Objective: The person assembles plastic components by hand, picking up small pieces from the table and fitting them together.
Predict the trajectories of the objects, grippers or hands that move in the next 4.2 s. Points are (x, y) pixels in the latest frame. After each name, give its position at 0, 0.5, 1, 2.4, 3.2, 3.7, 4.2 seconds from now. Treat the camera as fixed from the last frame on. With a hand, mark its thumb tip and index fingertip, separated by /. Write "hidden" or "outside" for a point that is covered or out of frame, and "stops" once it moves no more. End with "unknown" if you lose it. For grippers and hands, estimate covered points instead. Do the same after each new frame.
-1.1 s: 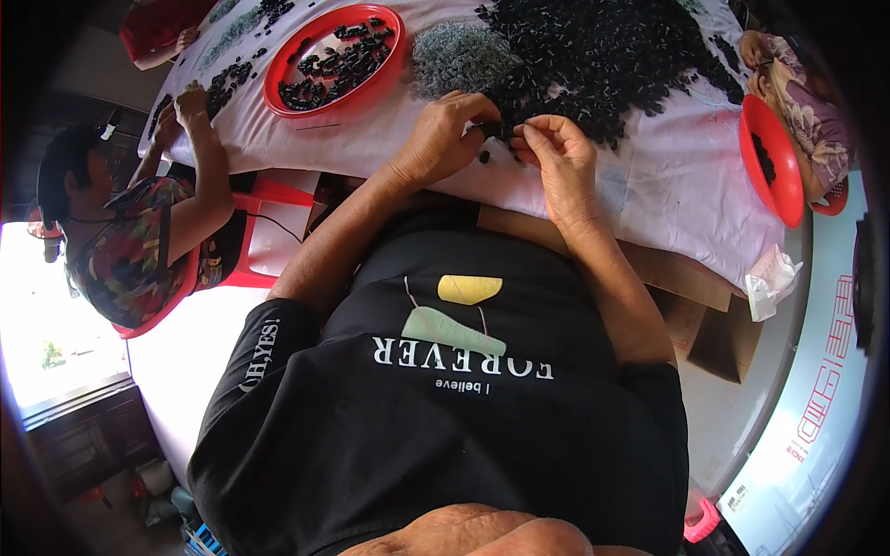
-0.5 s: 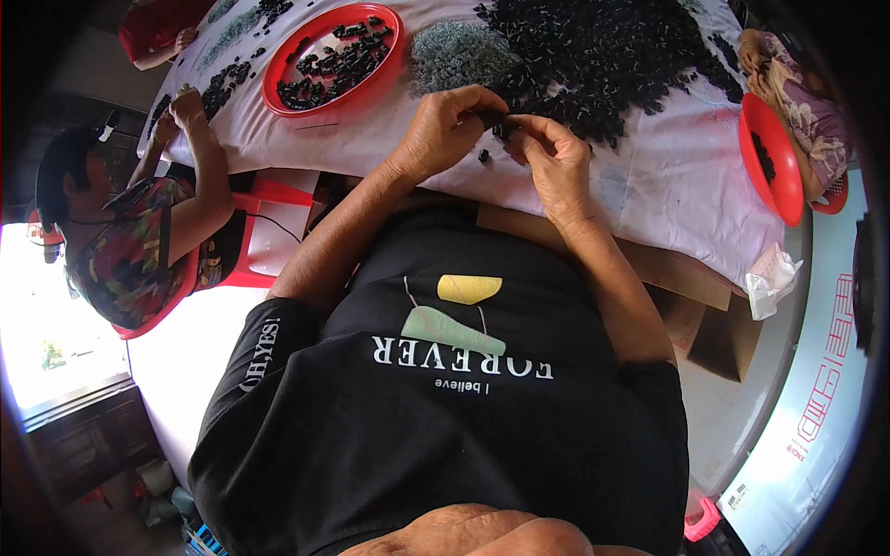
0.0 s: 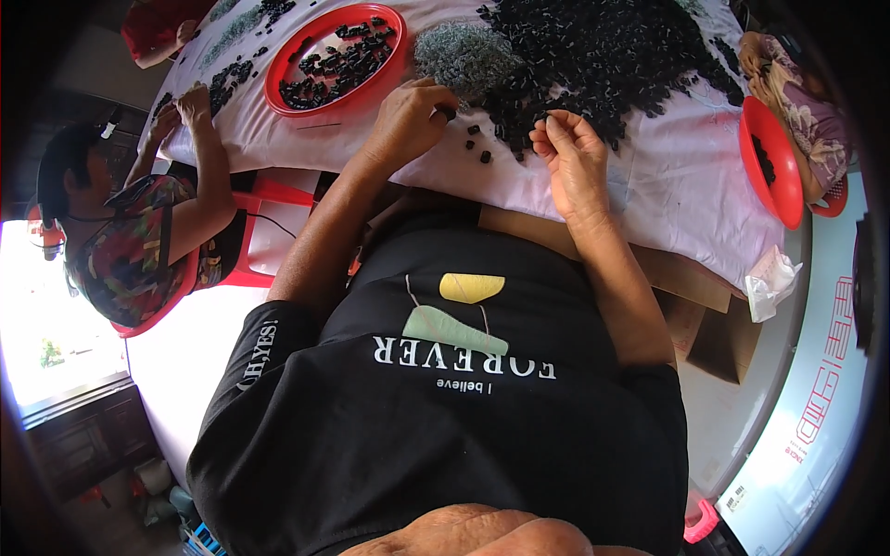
small black plastic clip half: (541, 118) (537, 119) (512, 130) (530, 123) (509, 130) stops
small black plastic clip half: (473, 129) (473, 129) hidden (471, 129) (496, 123) stops
small metal spring: hidden (458, 112) (507, 129) (530, 122) hidden hidden hidden
left hand: (438, 114)/(451, 108) (446, 116)/(464, 106) (488, 129)/(500, 121) (455, 130)/(474, 122) (482, 126)/(501, 115) stops
right hand: (551, 121)/(549, 115) (544, 121)/(542, 117) (524, 130)/(520, 126) (539, 126)/(535, 120) (525, 133)/(519, 128) stops

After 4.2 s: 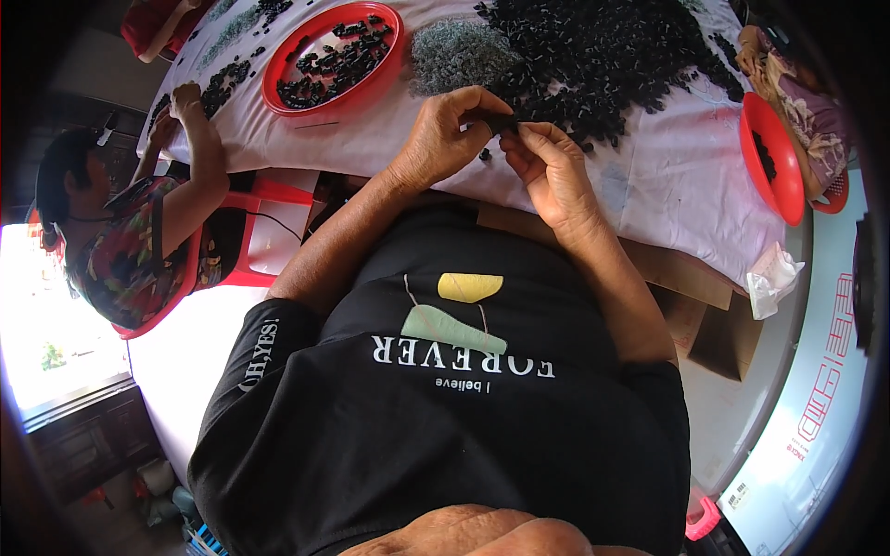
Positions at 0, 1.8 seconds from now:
small black plastic clip half: (496, 121) (504, 140)
left hand: (480, 128)/(503, 113) (496, 140)/(505, 122)

